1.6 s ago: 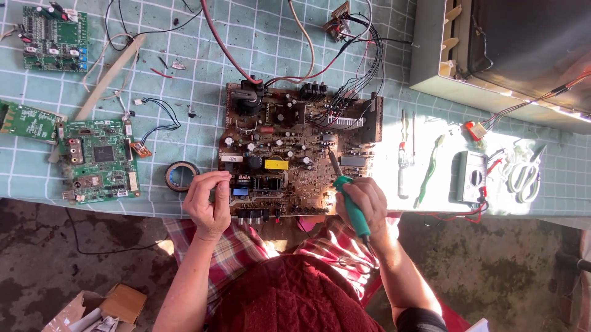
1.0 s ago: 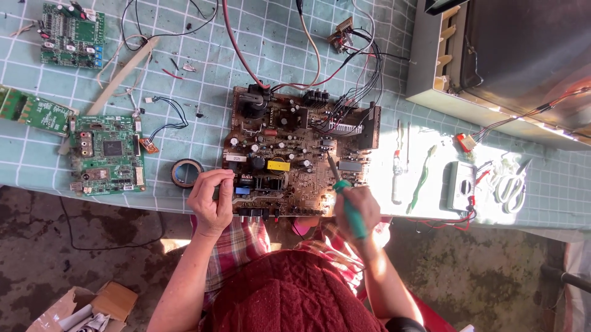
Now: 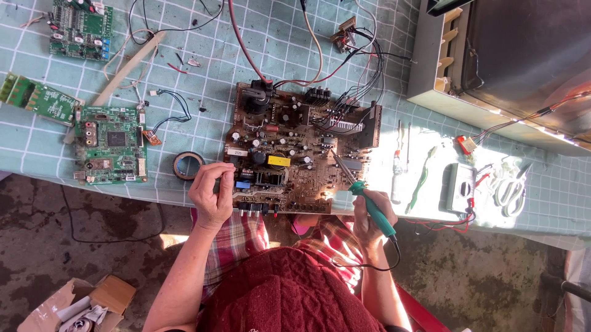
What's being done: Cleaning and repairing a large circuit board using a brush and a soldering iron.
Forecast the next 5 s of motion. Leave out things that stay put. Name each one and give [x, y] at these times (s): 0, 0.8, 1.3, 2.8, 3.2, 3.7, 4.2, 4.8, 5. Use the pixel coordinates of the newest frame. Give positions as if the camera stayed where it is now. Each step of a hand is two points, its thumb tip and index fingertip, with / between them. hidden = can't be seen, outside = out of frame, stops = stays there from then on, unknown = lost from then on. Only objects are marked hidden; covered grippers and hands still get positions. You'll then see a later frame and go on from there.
green-handled soldering iron: [361, 193] [373, 185] [366, 196] [360, 199] [339, 211] [321, 209] [320, 197] [364, 191] [365, 175]
right hand: [360, 194]/[364, 192] [372, 186]/[372, 185] [362, 201]/[365, 196] [354, 203]/[356, 199] [333, 215]/[337, 214] [311, 212]/[319, 214] [311, 200]/[318, 198] [380, 193]/[379, 192] [378, 178]/[378, 175]

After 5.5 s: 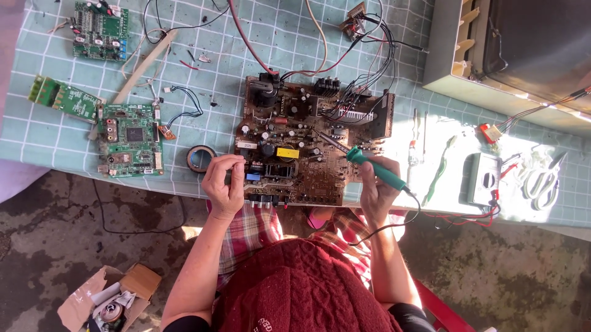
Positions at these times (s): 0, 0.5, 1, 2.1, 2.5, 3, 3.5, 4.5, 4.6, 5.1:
green-handled soldering iron: [361, 159] [360, 157] [357, 163] [353, 257] [347, 257] [334, 258] [325, 261] [336, 234] stops
left hand: [239, 161]/[243, 163] [243, 158]/[244, 156] [251, 189]/[232, 168] [267, 196]/[277, 202] [273, 198]/[282, 210] [270, 198]/[275, 211] [272, 201]/[273, 210] [272, 193]/[283, 206] [272, 194]/[281, 206] [270, 202]/[283, 206]
right hand: [366, 161]/[369, 158] [363, 159]/[367, 155] [357, 166]/[363, 161] [359, 276]/[363, 263] [347, 273]/[355, 264] [332, 274]/[340, 263] [321, 272]/[328, 270] [331, 247]/[337, 239] [328, 247]/[334, 240] [333, 245]/[336, 244]

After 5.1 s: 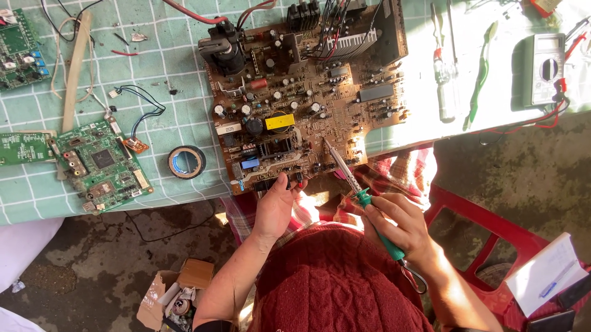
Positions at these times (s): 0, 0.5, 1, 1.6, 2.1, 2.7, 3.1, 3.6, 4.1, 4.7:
green-handled soldering iron: [366, 200] [372, 197] [387, 188] [400, 182] [389, 187] [414, 155] [419, 140] [410, 155] [392, 197] [380, 207]
right hand: [363, 215]/[365, 214] [371, 212]/[375, 203] [399, 196]/[398, 188] [409, 191]/[410, 184] [391, 196]/[396, 191] [424, 148]/[429, 156] [425, 128]/[434, 140] [415, 149]/[421, 153] [389, 199]/[397, 199] [369, 216]/[379, 214]

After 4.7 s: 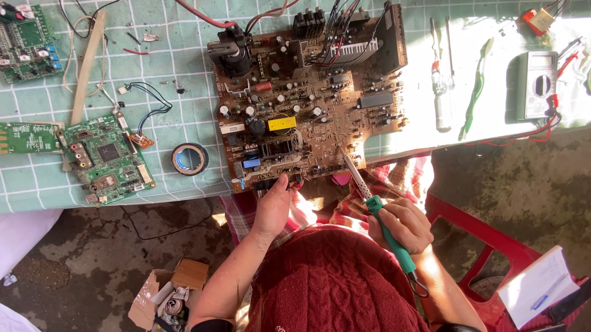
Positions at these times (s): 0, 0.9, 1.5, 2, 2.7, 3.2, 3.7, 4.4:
green-handled soldering iron: [378, 209] [372, 210] [373, 208] [359, 204] [358, 219] [334, 216] [335, 216] [351, 220]
right hand: [367, 218]/[376, 216] [365, 216]/[371, 214] [370, 217]/[375, 213] [351, 211]/[356, 209] [355, 227]/[359, 231] [328, 225]/[334, 221] [330, 225]/[335, 224] [347, 230]/[351, 225]

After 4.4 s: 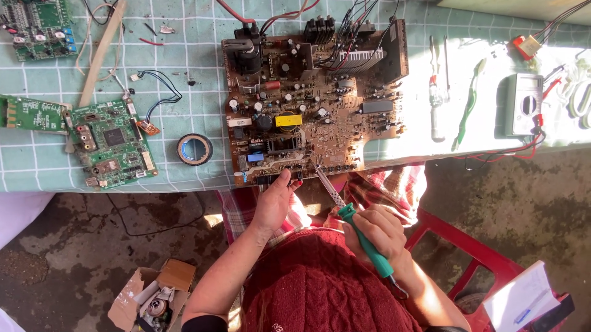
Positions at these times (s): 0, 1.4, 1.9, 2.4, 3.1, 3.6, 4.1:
green-handled soldering iron: [350, 217] [341, 219] [358, 210] [363, 203] [336, 217] [319, 226] [304, 226]
left hand: [283, 178]/[293, 177] [282, 177]/[294, 174] [279, 173]/[294, 170] [299, 189]/[298, 179] [271, 174]/[295, 167] [270, 177]/[289, 166] [272, 175]/[283, 165]
right hand: [346, 226]/[350, 222] [335, 228]/[342, 227] [356, 212]/[360, 210] [364, 203]/[366, 200] [333, 224]/[339, 220] [311, 231]/[322, 230] [295, 230]/[305, 230]

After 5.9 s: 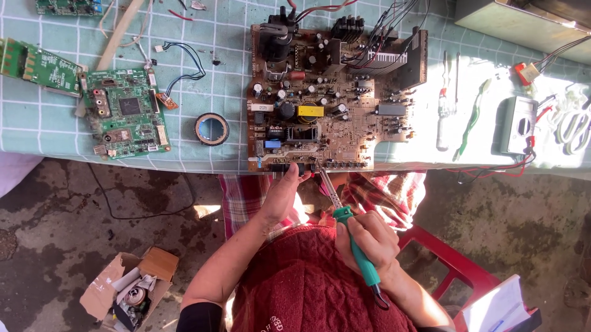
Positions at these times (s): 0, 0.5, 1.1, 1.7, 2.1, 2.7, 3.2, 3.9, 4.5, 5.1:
green-handled soldering iron: [345, 219] [342, 219] [330, 222] [345, 204] [335, 180] [387, 122] [374, 103] [370, 107] stops
left hand: [295, 167]/[309, 164] [294, 167]/[296, 161] [294, 166]/[296, 161] [289, 170]/[308, 172] [295, 169]/[312, 173] [293, 168]/[308, 166] stops
right hand: [339, 223]/[346, 226] [335, 223]/[344, 228] [321, 227]/[330, 227] [341, 220]/[349, 215] [329, 193]/[339, 197] [400, 93]/[389, 113] [374, 81]/[369, 97] [369, 89]/[367, 103] stops

